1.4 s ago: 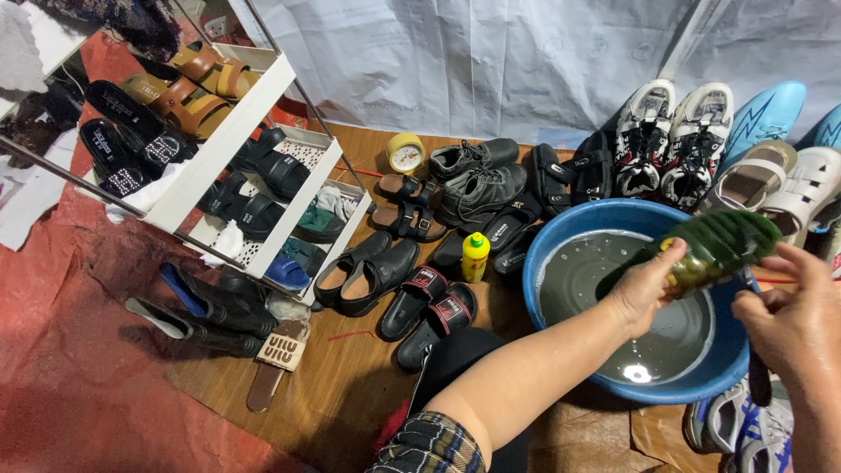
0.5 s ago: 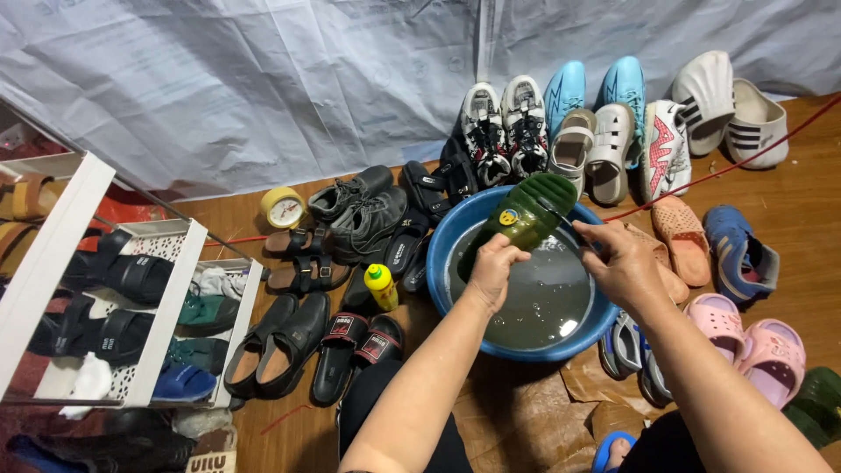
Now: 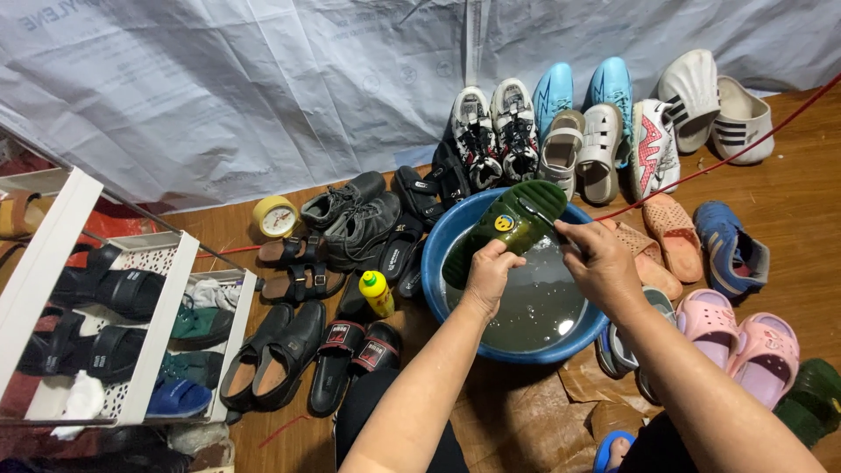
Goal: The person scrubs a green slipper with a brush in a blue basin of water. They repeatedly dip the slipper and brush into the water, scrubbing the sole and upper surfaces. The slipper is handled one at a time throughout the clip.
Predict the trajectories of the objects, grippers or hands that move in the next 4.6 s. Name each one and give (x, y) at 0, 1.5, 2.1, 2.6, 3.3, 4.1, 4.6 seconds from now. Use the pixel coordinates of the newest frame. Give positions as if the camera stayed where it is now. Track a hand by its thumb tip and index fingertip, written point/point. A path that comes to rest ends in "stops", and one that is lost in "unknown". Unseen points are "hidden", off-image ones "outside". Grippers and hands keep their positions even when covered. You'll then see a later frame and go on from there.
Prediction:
green slipper with smiley badge: (507, 229) (496, 219) (489, 221) (497, 225) (497, 224) (503, 242) (498, 239)
dark toothbrush: (557, 227) (554, 235) (533, 249) (538, 242) (534, 254) (563, 225) (576, 222)
left hand: (524, 262)/(514, 260) (505, 246)/(488, 250) (489, 242)/(472, 246) (450, 198)/(491, 231) (431, 205)/(491, 230) (425, 207)/(492, 217) (429, 209)/(487, 221)
right hand: (566, 250)/(557, 223) (569, 259)/(557, 236) (552, 271)/(538, 252) (557, 266)/(545, 244) (556, 274)/(540, 255) (568, 247)/(560, 222) (574, 234)/(572, 200)

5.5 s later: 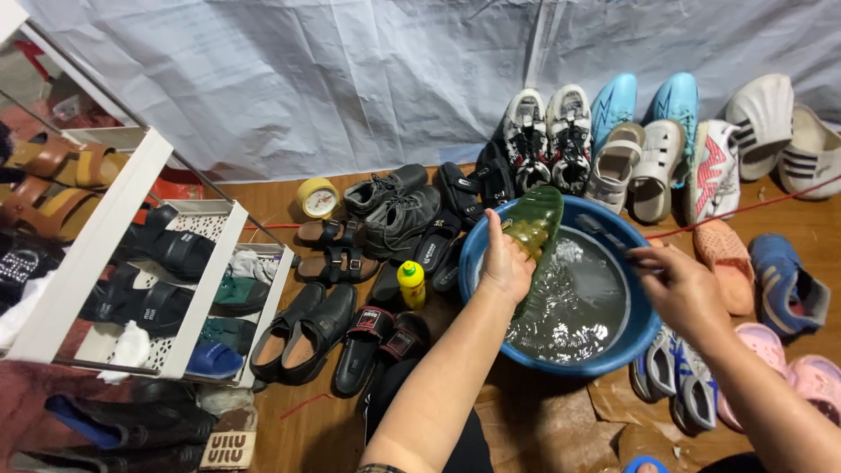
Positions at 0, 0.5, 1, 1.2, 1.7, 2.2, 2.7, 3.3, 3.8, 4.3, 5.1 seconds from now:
green slipper with smiley badge: (531, 239) (547, 249) (546, 253) (554, 256) (543, 246) (540, 245) (540, 244) (518, 222) (509, 215) (560, 257) (565, 249)
dark toothbrush: (622, 247) (578, 259) (575, 258) (610, 237) (601, 243) (592, 264) (589, 268) (579, 296) (573, 288) (638, 218) (630, 223)
left hand: (486, 210)/(530, 217) (488, 205)/(535, 227) (481, 204)/(527, 230) (495, 206)/(536, 235) (510, 210)/(526, 233) (523, 227)/(521, 225) (522, 222)/(518, 225) (494, 203)/(493, 211) (484, 202)/(484, 207) (549, 236)/(545, 238) (553, 228)/(551, 230)
right hand: (644, 275)/(629, 254) (593, 286)/(586, 265) (590, 275)/(583, 250) (617, 249)/(606, 224) (611, 258)/(602, 237) (615, 272)/(602, 257) (612, 278)/(599, 263) (599, 293)/(590, 292) (598, 285)/(584, 281) (654, 229)/(640, 212) (645, 248)/(637, 225)

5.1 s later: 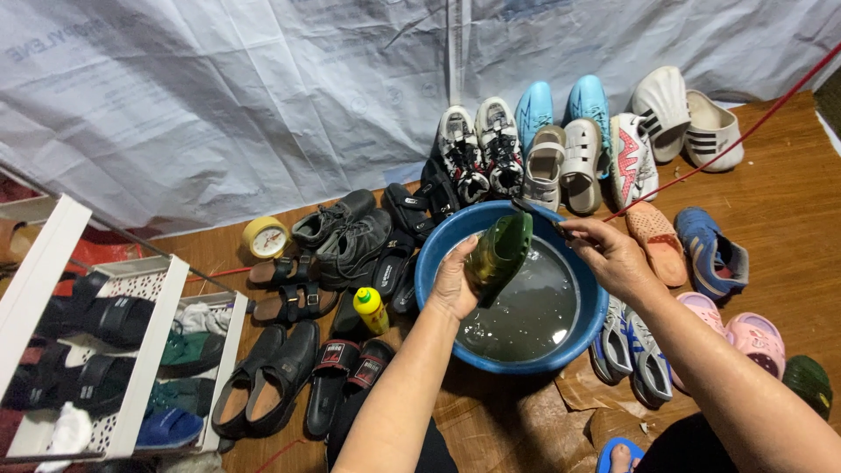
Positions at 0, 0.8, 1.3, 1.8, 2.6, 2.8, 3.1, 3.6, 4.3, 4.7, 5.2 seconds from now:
green slipper with smiley badge: (499, 255) (486, 261) (480, 260) (478, 264) (475, 280) (480, 276) (476, 269) (471, 266) (488, 280) (491, 281) (471, 267)
dark toothbrush: (555, 221) (529, 249) (537, 249) (535, 241) (532, 239) (556, 264) (535, 330) (548, 261) (558, 246) (560, 246) (543, 249)
left hand: (484, 236)/(484, 238) (481, 254)/(472, 252) (466, 267)/(461, 235) (458, 276)/(459, 234) (454, 293)/(458, 251) (461, 292)/(461, 251) (463, 278)/(460, 244) (463, 266)/(456, 249) (471, 288)/(475, 244) (472, 293)/(478, 250) (478, 265)/(461, 253)
right hand: (572, 242)/(561, 221) (552, 265)/(538, 247) (560, 264)/(545, 248) (556, 262)/(538, 241) (551, 257)/(538, 241) (565, 272)/(556, 262) (548, 326)/(546, 330) (580, 282)/(564, 264) (578, 266)/(567, 247) (573, 265)/(564, 249) (567, 267)/(556, 250)

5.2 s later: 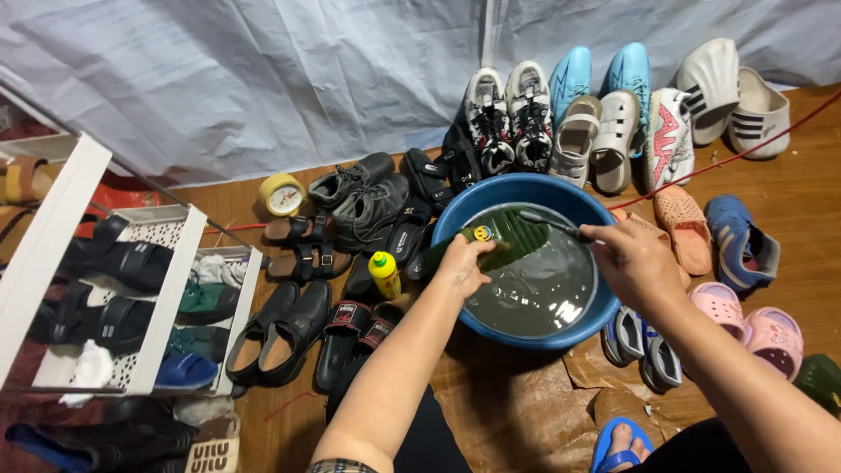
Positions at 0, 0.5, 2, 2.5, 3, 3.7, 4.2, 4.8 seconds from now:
green slipper with smiley badge: (489, 242) (504, 232) (508, 231) (508, 227) (498, 216) (495, 212) (499, 215) (503, 228)
dark toothbrush: (569, 229) (557, 245) (565, 220) (566, 227) (552, 240) (552, 230) (544, 238) (556, 238)
left hand: (497, 240)/(480, 228) (521, 253)/(519, 235) (528, 266)/(521, 244) (516, 260)/(493, 240) (497, 247)/(483, 224) (475, 210)/(486, 209) (473, 208)/(479, 213) (485, 221)/(474, 229)
right hand: (593, 250)/(583, 232) (567, 260)/(558, 248) (577, 243)/(571, 227) (577, 246)/(569, 230) (561, 261)/(554, 243) (563, 255)/(560, 235) (550, 256)/(544, 238) (562, 249)/(552, 232)

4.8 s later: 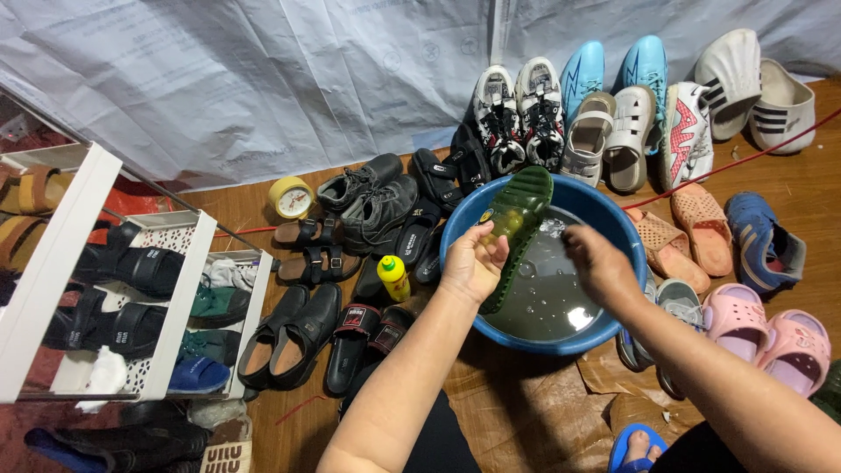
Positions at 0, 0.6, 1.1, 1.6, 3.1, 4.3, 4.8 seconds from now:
green slipper with smiley badge: (513, 230) (555, 242) (547, 257) (570, 243) (624, 228) (594, 239) (609, 230)
dark toothbrush: (568, 239) (517, 251) (537, 286) (493, 225) (542, 232) (555, 260) (536, 249)
left hand: (494, 223)/(484, 231) (547, 247)/(545, 246) (558, 264)/(560, 257) (502, 250)/(503, 237) (525, 245)/(526, 242) (546, 263)/(541, 266) (530, 251)/(531, 253)
right hand: (574, 251)/(564, 234) (531, 285)/(541, 262) (579, 261)/(580, 258) (583, 254)/(600, 249) (622, 240)/(627, 239) (646, 241)/(642, 237) (654, 234)/(630, 226)

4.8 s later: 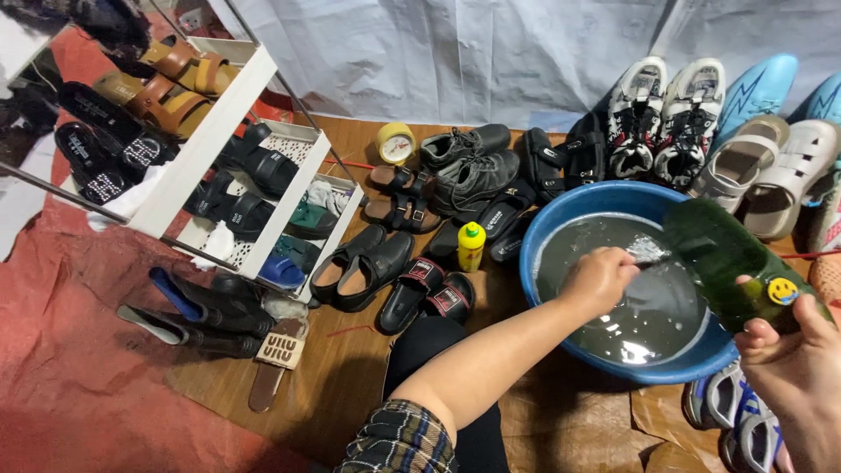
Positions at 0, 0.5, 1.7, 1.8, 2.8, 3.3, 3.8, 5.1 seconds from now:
green slipper with smiley badge: (738, 272) (737, 270) (715, 276) (724, 282) (728, 270) (728, 271) stops
dark toothbrush: (640, 265) (628, 256) (634, 256) (629, 245) (608, 239) (656, 281) (658, 284) (617, 239)
left hand: (634, 266)/(632, 268) (615, 256)/(605, 271) (628, 267)/(618, 278) (619, 248)/(602, 259) (603, 239)/(590, 253) (646, 286)/(623, 300) (649, 282)/(627, 299) (612, 248)/(601, 262)
right hand: (800, 293)/(769, 275) (796, 290)/(765, 273) (823, 276)/(761, 268) outside/(755, 276) outside/(765, 270) outside/(758, 275) outside/(749, 266) (704, 298)/(698, 284)

